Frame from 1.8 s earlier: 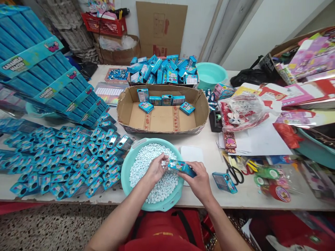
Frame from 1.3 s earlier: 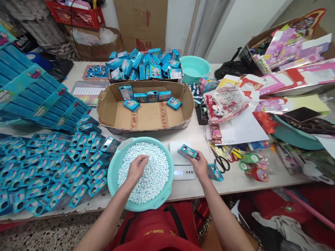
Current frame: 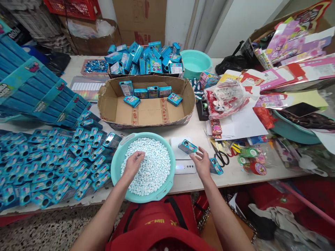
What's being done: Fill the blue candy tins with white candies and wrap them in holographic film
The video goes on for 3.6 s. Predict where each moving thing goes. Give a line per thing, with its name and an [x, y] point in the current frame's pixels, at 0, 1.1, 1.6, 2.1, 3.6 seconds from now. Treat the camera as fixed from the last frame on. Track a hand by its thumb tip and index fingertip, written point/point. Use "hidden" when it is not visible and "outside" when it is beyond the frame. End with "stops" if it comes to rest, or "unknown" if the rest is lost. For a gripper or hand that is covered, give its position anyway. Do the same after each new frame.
blue candy tin: [188, 147] outside hidden hidden hidden
blue candy tin: [216, 166] hidden [209, 166] [186, 147] [188, 145]
left hand: [145, 154]/[145, 155] outside unknown

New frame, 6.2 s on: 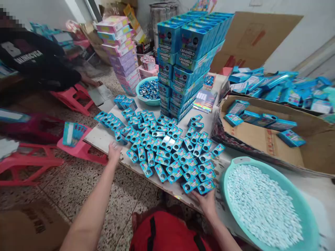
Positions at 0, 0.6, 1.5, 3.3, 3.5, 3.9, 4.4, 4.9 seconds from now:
blue candy tin: [291, 138] [291, 138] [291, 138] [289, 132] [279, 135] outside [313, 222] [303, 217]
cluster of blue candy tins: [165, 150] [163, 149] [150, 134] [168, 135] stops
left hand: [122, 146]/[114, 141] [137, 162]/[127, 158] [129, 147]/[123, 145] [257, 174]/[248, 165] [269, 185]/[260, 179] [266, 192]/[262, 191] [302, 181]/[299, 187] outside/[318, 184]
right hand: [193, 188]/[208, 178] [155, 180]/[178, 172] [150, 169]/[165, 155] [286, 138]/[298, 131] [283, 141]/[287, 132] outside [321, 229]/[321, 218] [310, 220]/[317, 213]

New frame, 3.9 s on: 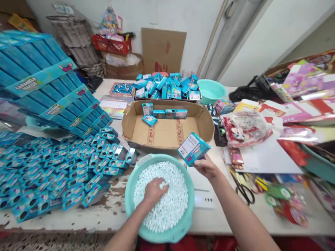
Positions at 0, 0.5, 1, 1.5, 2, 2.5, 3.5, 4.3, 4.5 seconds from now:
blue candy tin: [194, 149] [179, 203] [173, 203] [175, 201] [175, 200] [175, 201] [188, 201] [176, 200] [175, 200]
left hand: [165, 185]/[165, 184] [156, 174]/[160, 179] [168, 173]/[167, 172] [169, 172]/[167, 178] [168, 174]/[168, 184] [169, 174]/[171, 188] [176, 186]/[174, 186] [167, 173]/[165, 184] [166, 170]/[165, 183]
right hand: [192, 158]/[185, 147] [172, 210]/[178, 197] [169, 205]/[172, 195] [171, 204]/[174, 193] [170, 204]/[174, 194] [169, 202]/[173, 192] [183, 207]/[187, 195] [170, 203]/[173, 194] [169, 202]/[173, 192]

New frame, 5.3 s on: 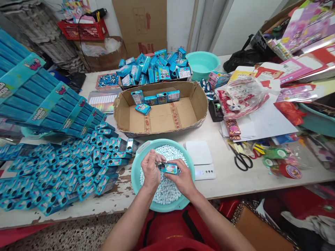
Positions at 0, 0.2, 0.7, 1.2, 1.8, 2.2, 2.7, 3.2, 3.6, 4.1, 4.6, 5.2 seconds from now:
blue candy tin: [169, 168] [167, 168] [189, 164] [206, 151] stops
blue candy tin: [143, 109] [143, 109] [143, 109] [145, 109] [173, 134] [187, 182] [189, 204] [189, 179] [174, 180] [172, 177] [173, 175] [174, 171]
left hand: [154, 150]/[158, 161] [156, 150]/[157, 159] [156, 152]/[154, 151] [150, 107]/[138, 102] [171, 147]/[169, 122] [174, 187]/[182, 173] [179, 159]/[176, 156] unknown
right hand: [165, 173]/[167, 163] [164, 172]/[166, 163] [188, 165]/[191, 157] [205, 149]/[209, 146] [204, 153]/[199, 147] [202, 182]/[180, 168] [197, 206]/[184, 182] [185, 180]/[191, 173] [170, 182]/[174, 175] [169, 179]/[172, 171] [168, 177]/[171, 170] [170, 174]/[174, 166]

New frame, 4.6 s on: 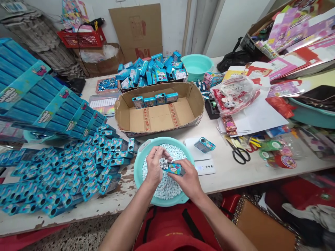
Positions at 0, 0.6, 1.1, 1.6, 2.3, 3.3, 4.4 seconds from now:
blue candy tin: [174, 169] [176, 165] [190, 171] [186, 172] [176, 173] [174, 167] [234, 164]
left hand: [163, 148]/[165, 153] [164, 149]/[169, 159] [173, 156]/[170, 154] [164, 154]/[164, 157] [165, 151]/[163, 153] [163, 147]/[164, 154] [169, 153]/[168, 152]
right hand: [169, 172]/[172, 164] [172, 168]/[175, 160] [187, 175]/[191, 167] [182, 174]/[187, 168] [172, 175]/[175, 168] [170, 171]/[172, 162] [232, 164]/[238, 163]

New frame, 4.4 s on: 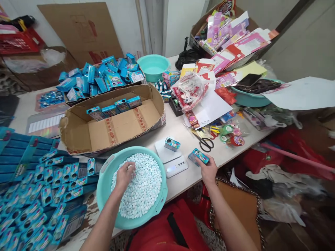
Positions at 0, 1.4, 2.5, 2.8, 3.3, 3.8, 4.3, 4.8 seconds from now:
blue candy tin: [172, 144] [141, 175] [145, 168] [163, 153] [171, 147] stops
left hand: [136, 165]/[135, 165] [110, 162]/[120, 169] [127, 158]/[130, 154] [118, 158]/[120, 157] [123, 161]/[124, 161] [132, 159]/[133, 161] [145, 148]/[145, 150] [171, 150]/[172, 143]
right hand: [197, 157]/[203, 155] [138, 180]/[139, 172] [144, 173]/[146, 164] [162, 157]/[165, 150] [173, 150]/[179, 141] [191, 179]/[192, 179] [195, 179]/[196, 179] [193, 168]/[196, 168]

